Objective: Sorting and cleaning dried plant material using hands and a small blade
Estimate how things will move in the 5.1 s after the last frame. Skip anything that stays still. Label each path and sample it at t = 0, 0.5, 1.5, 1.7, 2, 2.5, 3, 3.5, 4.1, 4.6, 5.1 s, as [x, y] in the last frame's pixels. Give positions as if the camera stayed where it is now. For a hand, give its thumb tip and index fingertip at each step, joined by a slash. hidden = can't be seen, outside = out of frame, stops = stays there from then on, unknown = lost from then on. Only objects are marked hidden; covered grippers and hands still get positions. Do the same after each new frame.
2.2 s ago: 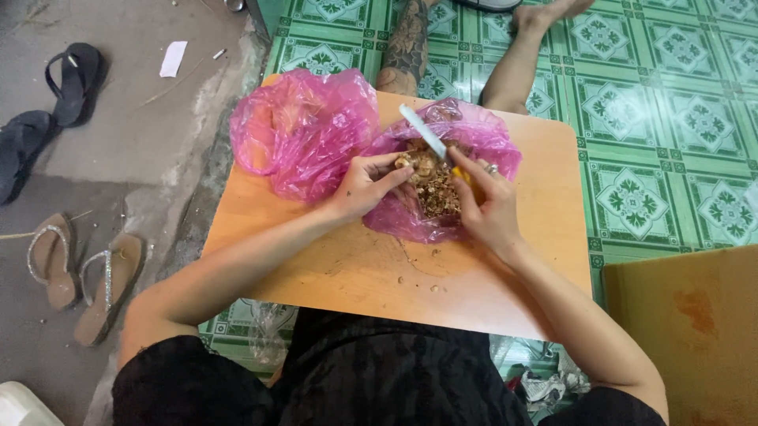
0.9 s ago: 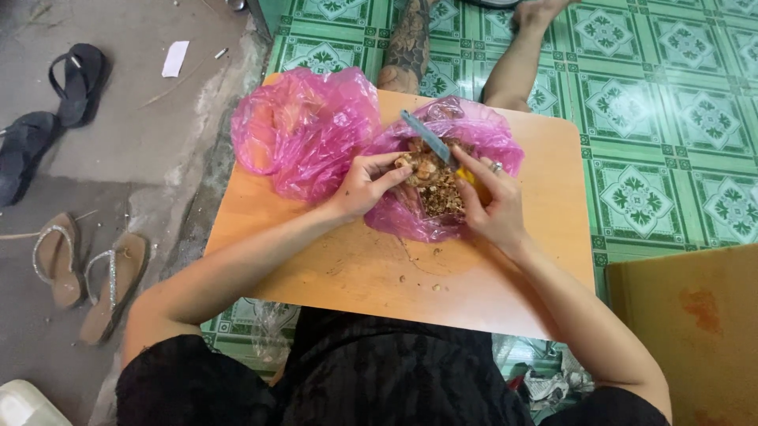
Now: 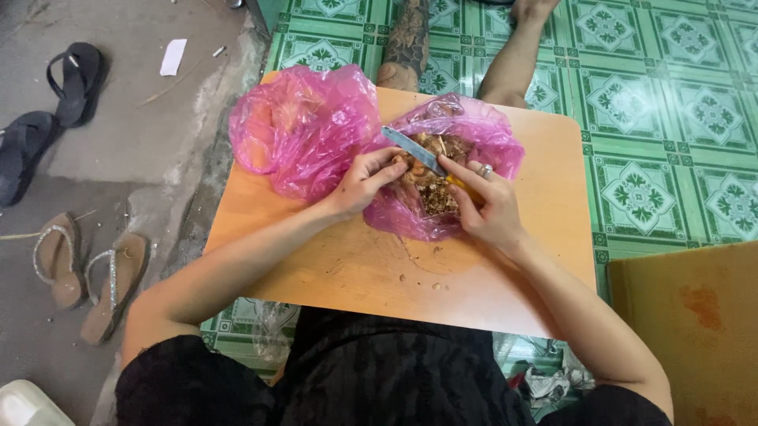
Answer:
small knife with yellow handle: [434, 163] [448, 159] [457, 148] [437, 168] [455, 150] [452, 155] [450, 156] [445, 166] [439, 170] [449, 162] [456, 153]
right hand: [449, 188]/[440, 162] [457, 177]/[464, 137] [461, 172]/[460, 138] [446, 189]/[445, 151] [463, 174]/[467, 137] [460, 176]/[474, 131] [461, 178]/[476, 129] [453, 181]/[458, 139] [450, 187]/[449, 149] [454, 178]/[454, 142] [461, 175]/[457, 145]

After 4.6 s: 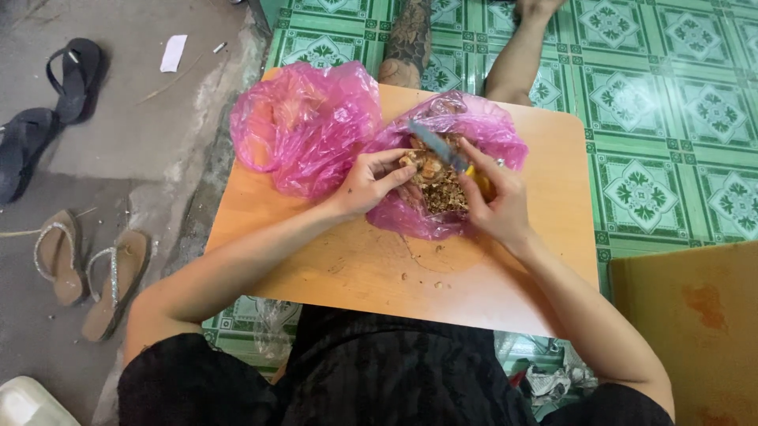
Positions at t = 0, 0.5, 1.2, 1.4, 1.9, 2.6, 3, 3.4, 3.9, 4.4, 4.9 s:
small knife with yellow handle: [452, 159] [459, 150] [445, 169] [464, 146] [464, 146] [448, 162] [455, 150] [444, 160] stops
right hand: [457, 175]/[458, 139] [464, 172]/[461, 142] [450, 181]/[450, 145] [465, 168]/[462, 136] [467, 167]/[464, 134] [452, 180]/[454, 142] [463, 172]/[457, 143] [455, 184]/[449, 155] [458, 182]/[448, 157] [460, 180]/[451, 155] [460, 180]/[452, 150]

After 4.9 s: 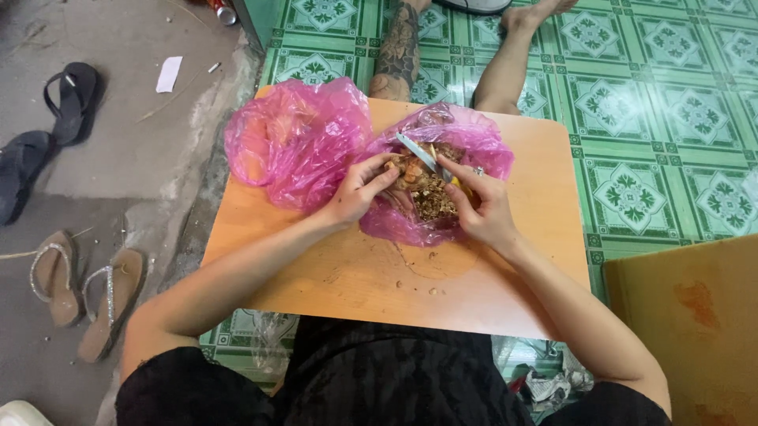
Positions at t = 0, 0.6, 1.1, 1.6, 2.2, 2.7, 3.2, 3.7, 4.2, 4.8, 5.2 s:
small knife with yellow handle: [436, 167] [426, 184] [434, 175] [443, 170] [451, 165] [456, 163] [451, 164] [444, 165] [434, 175] [440, 170] [451, 165]
right hand: [449, 188]/[439, 160] [440, 198]/[439, 150] [445, 188]/[458, 134] [454, 184]/[441, 156] [457, 179]/[447, 142] [458, 179]/[453, 136] [457, 181]/[449, 140] [458, 179]/[449, 142] [453, 187]/[441, 153] [458, 180]/[441, 149] [467, 171]/[447, 152]

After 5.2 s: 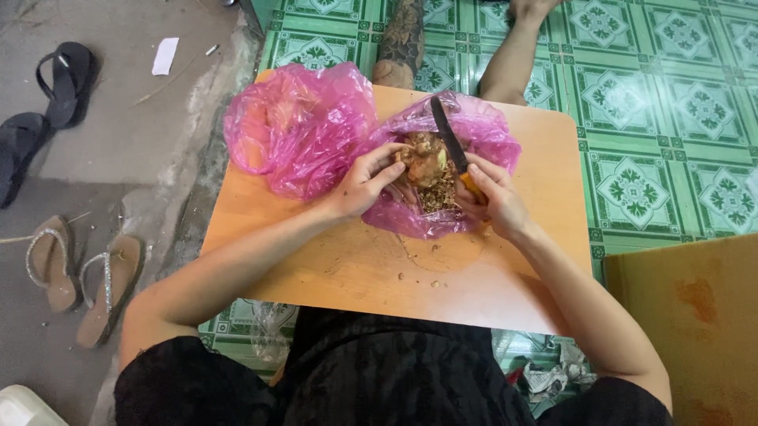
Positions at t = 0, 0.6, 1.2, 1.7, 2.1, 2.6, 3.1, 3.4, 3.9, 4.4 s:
small knife with yellow handle: [458, 157] [457, 157] [458, 152] [458, 159] [451, 154] [457, 154] [453, 161] [443, 167] [436, 177] [432, 174]
knobby brown ginger root: [418, 162] [419, 163] [419, 157] [415, 152] [410, 157] [412, 158] [408, 155] [407, 156] [408, 161] [401, 163]
left hand: [404, 162]/[417, 145] [404, 161]/[417, 144] [403, 157]/[413, 136] [400, 153]/[409, 131] [411, 174]/[406, 139] [414, 173]/[404, 145] [409, 156]/[402, 146] [407, 160]/[400, 150] [413, 169]/[402, 159] [407, 172]/[402, 147]
right hand: [475, 164]/[454, 144] [474, 165]/[453, 145] [474, 163]/[461, 137] [464, 169]/[462, 130] [459, 171]/[457, 132] [465, 166]/[476, 123] [460, 187]/[457, 146] [455, 196]/[444, 155] [448, 202]/[431, 168] [448, 204]/[431, 169]

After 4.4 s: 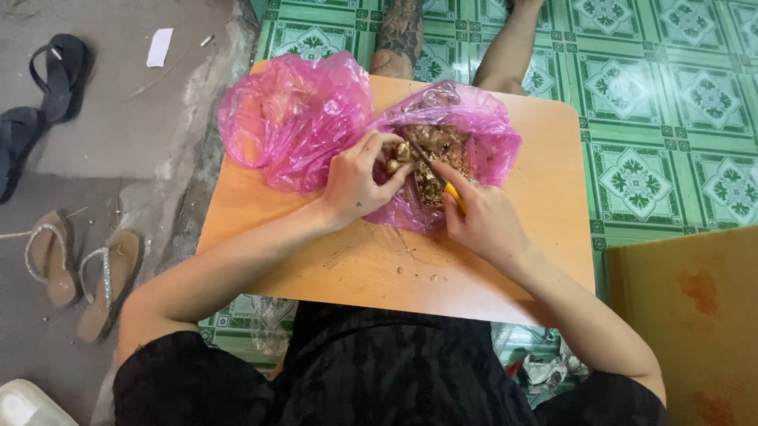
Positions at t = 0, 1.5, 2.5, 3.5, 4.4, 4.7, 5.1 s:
left hand: [408, 167]/[403, 142] [394, 151]/[396, 142] [398, 145]/[394, 137] [405, 154]/[399, 144] [414, 163]/[407, 155] [414, 165]/[410, 160] [415, 165]/[411, 159]
right hand: [449, 201]/[433, 164] [445, 202]/[430, 168] [447, 199]/[431, 160] [442, 209]/[424, 178] [454, 223]/[429, 180] [450, 214]/[426, 171] [449, 211]/[430, 172]

